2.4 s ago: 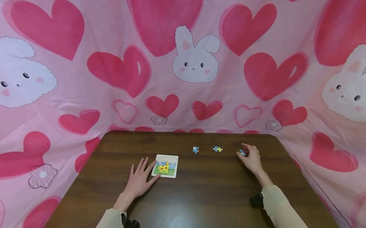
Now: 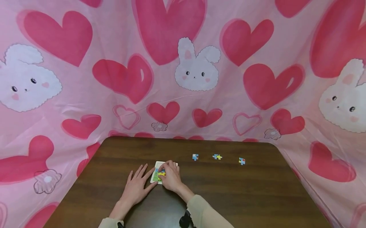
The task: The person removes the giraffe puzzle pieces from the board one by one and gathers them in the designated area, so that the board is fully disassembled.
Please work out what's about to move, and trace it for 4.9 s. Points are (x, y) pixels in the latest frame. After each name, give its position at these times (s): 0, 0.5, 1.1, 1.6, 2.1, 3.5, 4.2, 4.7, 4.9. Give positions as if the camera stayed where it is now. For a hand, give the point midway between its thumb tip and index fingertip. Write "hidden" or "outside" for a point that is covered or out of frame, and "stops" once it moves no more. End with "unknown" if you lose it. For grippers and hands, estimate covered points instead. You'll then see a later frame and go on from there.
blue, green and yellow puzzle piece: (158, 170) (159, 170) (158, 171) (164, 171) (189, 172) hidden (197, 178) stops
right hand: (158, 175) (158, 174) (156, 176) (163, 174) (189, 175) (182, 174) (163, 175) stops

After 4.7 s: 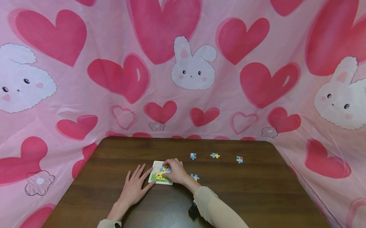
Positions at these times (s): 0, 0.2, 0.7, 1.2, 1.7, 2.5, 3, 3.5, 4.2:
yellow and blue giraffe body puzzle piece: (162, 171) (162, 171) (162, 170) (162, 171) (164, 168) (193, 162) (214, 168) (219, 175) (218, 177)
right hand: (160, 174) (160, 173) (160, 173) (160, 174) (162, 169) (193, 164) (214, 170) (219, 178) (212, 175)

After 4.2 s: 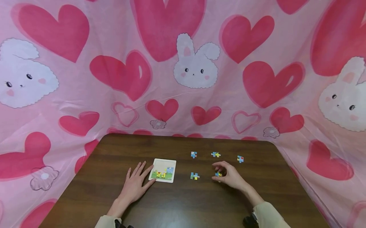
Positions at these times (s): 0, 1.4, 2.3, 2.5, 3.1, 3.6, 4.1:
light blue puzzle piece with yellow tab: (170, 170) (170, 170) (169, 169) (170, 170) (170, 169) (180, 166) (199, 168)
right hand: (213, 174) (167, 175) (165, 173) (166, 173) (165, 172) (175, 170) (195, 172)

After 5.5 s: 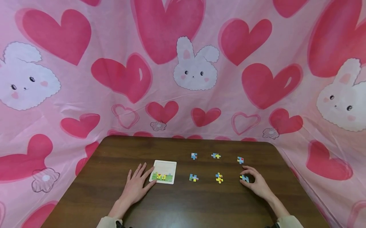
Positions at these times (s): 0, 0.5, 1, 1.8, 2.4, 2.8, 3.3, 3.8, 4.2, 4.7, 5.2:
right hand: (241, 180) (240, 173) (202, 167) (156, 178) (155, 178) stops

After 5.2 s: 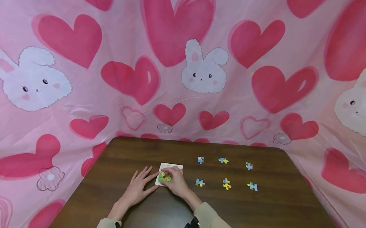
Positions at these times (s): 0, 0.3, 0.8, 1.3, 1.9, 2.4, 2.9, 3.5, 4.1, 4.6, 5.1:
green corner puzzle piece with yellow patch: (162, 176) (169, 170) (185, 175) (200, 197) (198, 202) stops
right hand: (160, 179) (167, 173) (185, 179) (199, 200) (197, 205) (197, 205) (197, 204) (192, 181) (173, 177) (168, 182) (169, 182)

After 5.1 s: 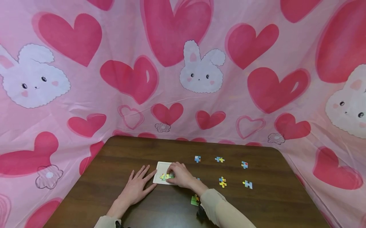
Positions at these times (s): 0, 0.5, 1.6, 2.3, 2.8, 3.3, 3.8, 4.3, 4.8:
yellow and green giraffe legs puzzle piece: (165, 177) (165, 176) (175, 170) (181, 184) (180, 184) (180, 184) (178, 185) (177, 182) (190, 178)
right hand: (166, 180) (165, 179) (175, 173) (183, 183) (178, 186) (177, 188) (176, 189) (178, 185) (190, 182)

